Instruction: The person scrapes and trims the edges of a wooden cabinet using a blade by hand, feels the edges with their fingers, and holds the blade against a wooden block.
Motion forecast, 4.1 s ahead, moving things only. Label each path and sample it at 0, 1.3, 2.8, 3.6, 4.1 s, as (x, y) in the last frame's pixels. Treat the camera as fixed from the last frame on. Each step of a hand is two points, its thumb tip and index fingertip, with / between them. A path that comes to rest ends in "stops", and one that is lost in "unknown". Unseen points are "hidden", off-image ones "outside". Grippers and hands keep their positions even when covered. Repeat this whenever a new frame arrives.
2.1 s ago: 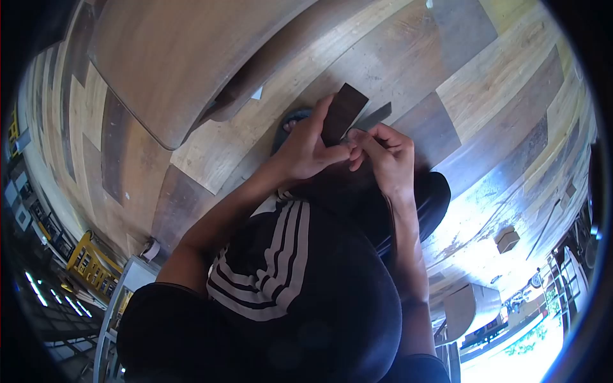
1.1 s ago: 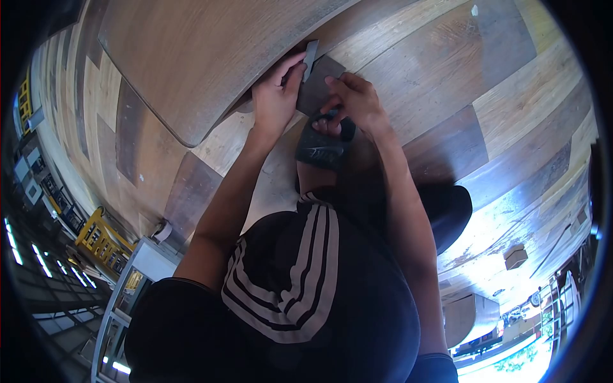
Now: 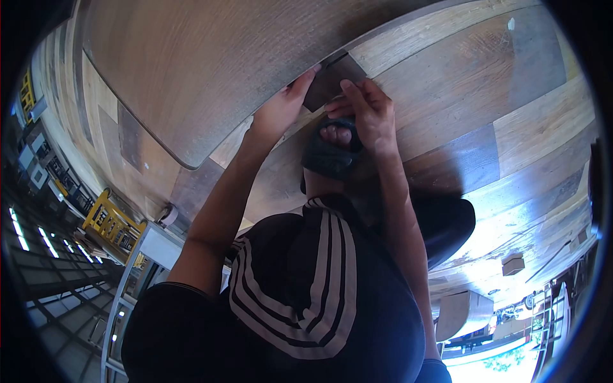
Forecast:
flat metal blade: (332, 62) (386, 21) (419, 11) (438, 6) (440, 2)
dark rectangular sanding block: (333, 81) (388, 54) (423, 42) (434, 34) (443, 32)
left hand: (315, 69)/(317, 53) (371, 36)/(380, 20) (407, 28)/(421, 13) (429, 21)/outside (428, 14)/(442, 4)
right hand: (346, 82)/(344, 92) (399, 54)/(390, 69) (433, 45)/(449, 34) (448, 37)/(459, 33) (449, 34)/(462, 30)

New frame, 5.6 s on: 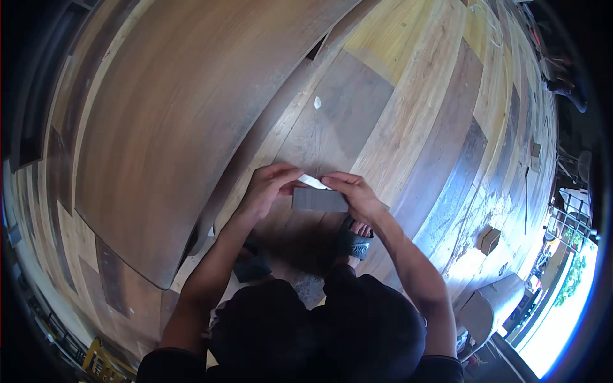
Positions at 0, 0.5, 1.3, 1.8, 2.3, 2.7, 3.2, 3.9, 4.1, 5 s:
flat metal blade: (311, 182) (298, 214) (308, 230) (266, 248) (231, 211) (230, 208) (231, 207) (240, 189) (241, 185) (244, 180)
dark rectangular sanding block: (319, 200) (357, 181) (405, 156) stops
left hand: (299, 165)/(304, 166) (282, 207)/(284, 208) (296, 231)/(297, 226) (258, 250)/(257, 239) (225, 224)/(221, 210) (225, 221)/(222, 205) (226, 221)/(223, 204) (237, 208)/(231, 187) (238, 204)/(234, 182) (243, 201)/(238, 178)
right hand: (326, 181)/(320, 180) (317, 226)/(305, 202) (405, 152)/(407, 148) (278, 248)/(274, 251) (230, 209)/(230, 209) (228, 206)/(229, 207) (231, 203)/(230, 205) (240, 185)/(237, 186) (242, 183)/(239, 183) (245, 177)/(244, 177)

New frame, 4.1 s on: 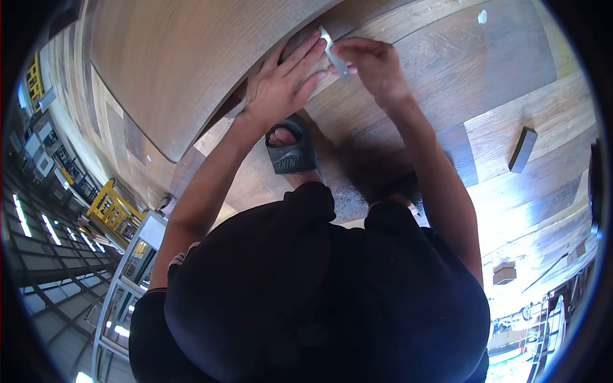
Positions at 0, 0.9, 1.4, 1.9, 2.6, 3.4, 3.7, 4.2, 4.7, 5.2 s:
flat metal blade: (333, 52) (341, 48) (350, 42) (352, 43) (366, 33) (380, 27) (389, 23) (385, 26) (389, 22) (394, 20)
left hand: (319, 75)/(326, 44) (328, 74)/(335, 41) (334, 69)/(346, 37) (336, 71)/(345, 36) (351, 66)/(359, 28) (365, 59)/(375, 19) (374, 58)/(382, 15) (366, 60)/(374, 18) (374, 56)/(384, 14) (380, 54)/(392, 14)
right hand: (337, 50)/(332, 48) (345, 44)/(341, 43) (357, 39)/(352, 38) (361, 41)/(356, 38) (373, 29)/(368, 28) (392, 24)/(382, 21) (400, 20)/(390, 17) (404, 23)/(384, 20) (405, 23)/(389, 17) (410, 19)/(394, 15)

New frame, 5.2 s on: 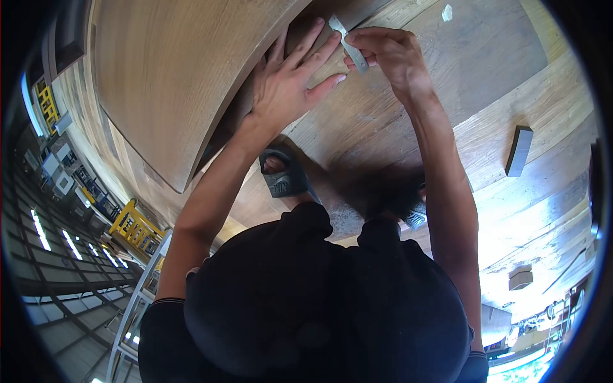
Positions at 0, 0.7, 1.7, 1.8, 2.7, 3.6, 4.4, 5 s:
flat metal blade: (349, 44) (355, 39) (373, 30) (368, 35) (369, 30) (375, 28) (391, 16) (395, 16)
left hand: (341, 81)/(343, 39) (346, 77)/(345, 33) (362, 66)/(363, 20) (357, 70)/(358, 25) (359, 66)/(361, 21) (360, 63)/(363, 20) (380, 55)/(382, 8) (379, 54)/(383, 8)
right hand: (364, 39)/(349, 37) (378, 38)/(357, 30) (393, 27)/(375, 23) (390, 31)/(371, 24) (392, 26)/(369, 24) (405, 34)/(377, 25) (418, 16)/(390, 8) (424, 19)/(396, 16)

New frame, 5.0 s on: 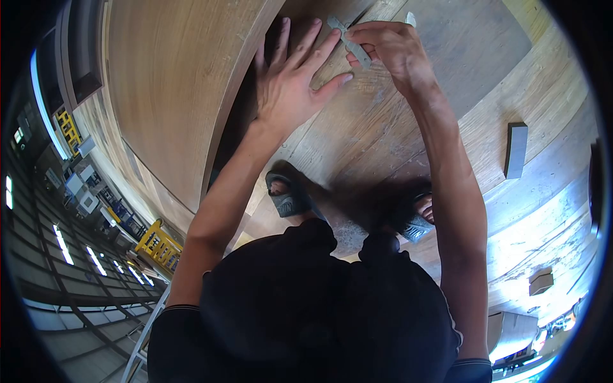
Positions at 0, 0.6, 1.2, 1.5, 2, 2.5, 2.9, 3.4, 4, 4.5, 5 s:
flat metal blade: (350, 42) (341, 52) (346, 46) (348, 44) (357, 34) (360, 36) (366, 28) (360, 31) (365, 25) (373, 18) outside
right hand: (375, 37)/(353, 40) (362, 47)/(340, 45) (373, 39)/(347, 37) (377, 38)/(350, 36) (375, 30)/(355, 26) (373, 29)/(360, 27) (384, 29)/(362, 22) (376, 26)/(358, 23) (385, 21)/(364, 14) (388, 12)/(370, 9) outside

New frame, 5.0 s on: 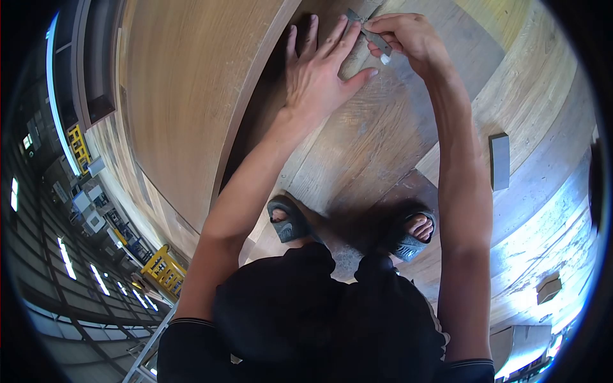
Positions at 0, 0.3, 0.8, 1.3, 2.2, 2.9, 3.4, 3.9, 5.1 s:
flat metal blade: (369, 33) (356, 49) (358, 46) (376, 22) (387, 13) (471, 49) hidden outside (398, 10)
left hand: (372, 75)/(358, 25) (360, 91)/(347, 41) (365, 85)/(348, 37) (384, 65)/(369, 13) (398, 56)/(376, 3) (410, 36)/outside (437, 15)/outside (406, 35)/(385, 15) (398, 17)/outside
right hand: (380, 26)/(365, 25) (363, 46)/(354, 47) (366, 39)/(358, 41) (383, 14)/(374, 17) (386, 2)/(389, 7) (475, 48)/(465, 47) unknown

